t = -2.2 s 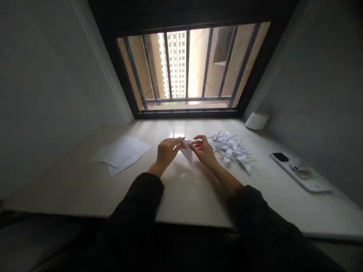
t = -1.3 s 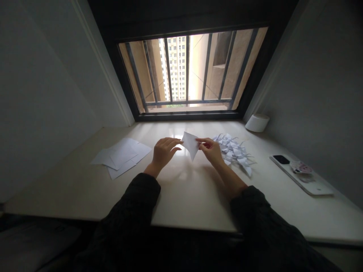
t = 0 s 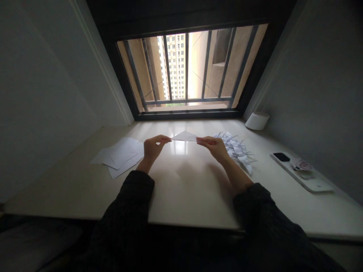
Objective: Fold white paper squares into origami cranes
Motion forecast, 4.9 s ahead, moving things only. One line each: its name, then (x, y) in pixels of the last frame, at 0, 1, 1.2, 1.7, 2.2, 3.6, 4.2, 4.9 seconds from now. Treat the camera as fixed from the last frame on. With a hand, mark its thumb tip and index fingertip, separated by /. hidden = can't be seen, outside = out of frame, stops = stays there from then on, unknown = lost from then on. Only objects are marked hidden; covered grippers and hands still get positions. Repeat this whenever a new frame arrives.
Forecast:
small white origami paper square: (185, 137) (186, 133) (187, 132) (188, 133) (181, 141) (185, 150) (183, 154) (191, 145)
left hand: (169, 140)/(170, 140) (171, 137)/(169, 136) (172, 137)/(170, 136) (172, 137)/(171, 137) (179, 139)/(174, 132) (185, 145)/(183, 140) (185, 147)/(183, 143) (183, 143)/(182, 142)
right hand: (198, 143)/(197, 139) (200, 139)/(200, 139) (201, 138)/(200, 137) (202, 137)/(202, 137) (194, 144)/(195, 142) (189, 146)/(187, 141) (189, 149)/(186, 144) (187, 145)/(186, 147)

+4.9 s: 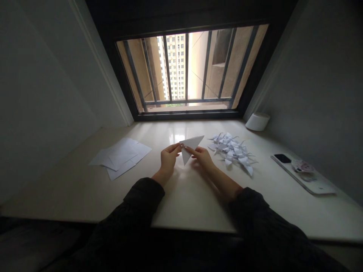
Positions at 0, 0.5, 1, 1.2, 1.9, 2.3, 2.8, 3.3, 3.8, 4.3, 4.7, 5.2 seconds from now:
small white origami paper square: (190, 147) (186, 146) (184, 145) (184, 145) (188, 144) (188, 144) (186, 143) (185, 143) (181, 142) (184, 148) (188, 138) (186, 140)
left hand: (182, 145)/(181, 143) (180, 143)/(178, 143) (177, 142)/(176, 143) (177, 142)/(177, 142) (190, 152)/(188, 155) (190, 152)/(189, 154) (188, 151)/(186, 153) (185, 151)/(183, 154) (180, 150)/(179, 153) (181, 150)/(178, 147) (180, 143)/(167, 136) (183, 145)/(183, 146)
right hand: (186, 147)/(185, 148) (188, 147)/(188, 149) (187, 148)/(189, 152) (187, 149)/(189, 153) (200, 139)/(199, 143) (201, 138)/(201, 142) (201, 139)/(200, 141) (200, 139)/(199, 144) (211, 135)/(206, 138) (188, 154)/(190, 156) (188, 147)/(188, 151) (184, 151)/(185, 156)

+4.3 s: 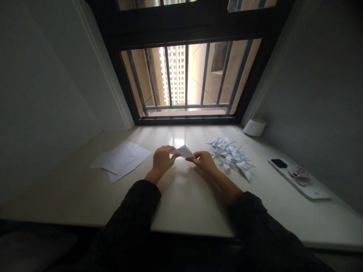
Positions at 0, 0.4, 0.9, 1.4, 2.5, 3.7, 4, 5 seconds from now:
small white origami paper square: (183, 152) (187, 143) (185, 144) (182, 148) (179, 150) (182, 148) (184, 149) (186, 144)
left hand: (180, 154)/(178, 151) (180, 147)/(167, 140) (183, 149)/(183, 150) (170, 141)/(170, 142) (163, 141)/(165, 146) (178, 147)/(176, 143) (179, 149)/(177, 149) (177, 146)/(174, 147)
right hand: (187, 158)/(189, 160) (187, 152)/(187, 155) (183, 155)/(184, 160) (180, 160)/(181, 165) (179, 162)/(180, 166) (185, 158)/(186, 156) (187, 156)/(187, 145) (198, 147)/(194, 143)

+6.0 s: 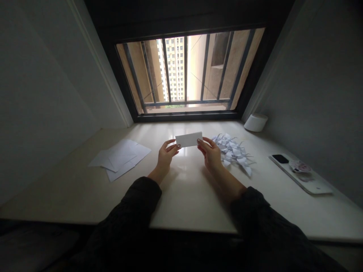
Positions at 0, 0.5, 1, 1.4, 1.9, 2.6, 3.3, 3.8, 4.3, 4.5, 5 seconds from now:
small white origami paper square: (189, 140) (184, 149) (185, 150) (185, 150) (185, 151) (185, 150) (184, 150) (186, 147) stops
left hand: (180, 146)/(175, 141) (184, 148)/(180, 138) (184, 148)/(183, 142) (185, 149)/(182, 141) (185, 150)/(182, 143) (185, 148)/(183, 148) (183, 146)/(181, 149) (185, 147)/(185, 146) (186, 148)/(185, 149) stops
right hand: (200, 140)/(203, 138) (191, 146)/(192, 142) (192, 146)/(192, 139) (192, 145)/(193, 139) (193, 145)/(194, 139) (186, 149)/(188, 153) (186, 151)/(188, 154) (189, 148)/(192, 154) (190, 147)/(192, 152) (191, 145)/(195, 154) (191, 147)/(192, 149)

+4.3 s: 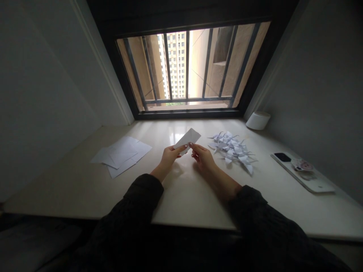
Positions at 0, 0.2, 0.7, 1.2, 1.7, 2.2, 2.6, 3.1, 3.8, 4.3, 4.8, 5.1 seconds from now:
small white origami paper square: (187, 141) (187, 142) (188, 143) (184, 145) (181, 144) (178, 144) (182, 148) (188, 139) (188, 141) (184, 143) (182, 145) (180, 145)
left hand: (187, 146)/(186, 147) (188, 148)/(187, 148) (187, 148)/(186, 150) (182, 150)/(180, 151) (179, 151)/(176, 152) (176, 149)/(172, 151) (179, 146)/(175, 136) (184, 145)/(184, 145) (183, 145)/(184, 145) (175, 140)/(176, 140) (172, 140)/(171, 144) (169, 141)/(169, 145)
right hand: (190, 144)/(192, 149) (192, 142)/(195, 151) (191, 144)/(193, 147) (189, 147)/(192, 151) (191, 145)/(191, 148) (196, 141)/(194, 138) (186, 155)/(187, 156) (185, 150)/(185, 151) (183, 151)/(183, 154) (180, 155)/(181, 158) (178, 157)/(180, 160) (178, 157)/(180, 160)

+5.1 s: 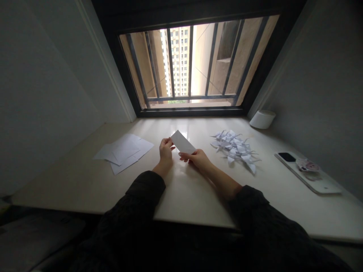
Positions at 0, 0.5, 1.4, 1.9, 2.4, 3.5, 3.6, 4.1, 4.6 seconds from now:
small white origami paper square: (183, 143) (184, 144) (184, 142) (183, 144) (187, 141) (187, 138) (188, 137) (188, 135) (190, 134)
left hand: (171, 139)/(171, 142) (166, 135)/(167, 139) (183, 137)/(183, 136) (187, 144)/(185, 138) (182, 140)/(185, 143) (172, 133)/(182, 131) (176, 136)/(182, 133) (179, 137)/(177, 137) (182, 139)/(176, 134)
right hand: (180, 154)/(181, 158) (182, 155)/(183, 157) (184, 153)/(184, 146) (187, 150)/(187, 145) (195, 145)/(196, 136) (198, 139)/(197, 135) (199, 138)/(197, 135) (197, 140)/(198, 140) (200, 137)/(201, 137)

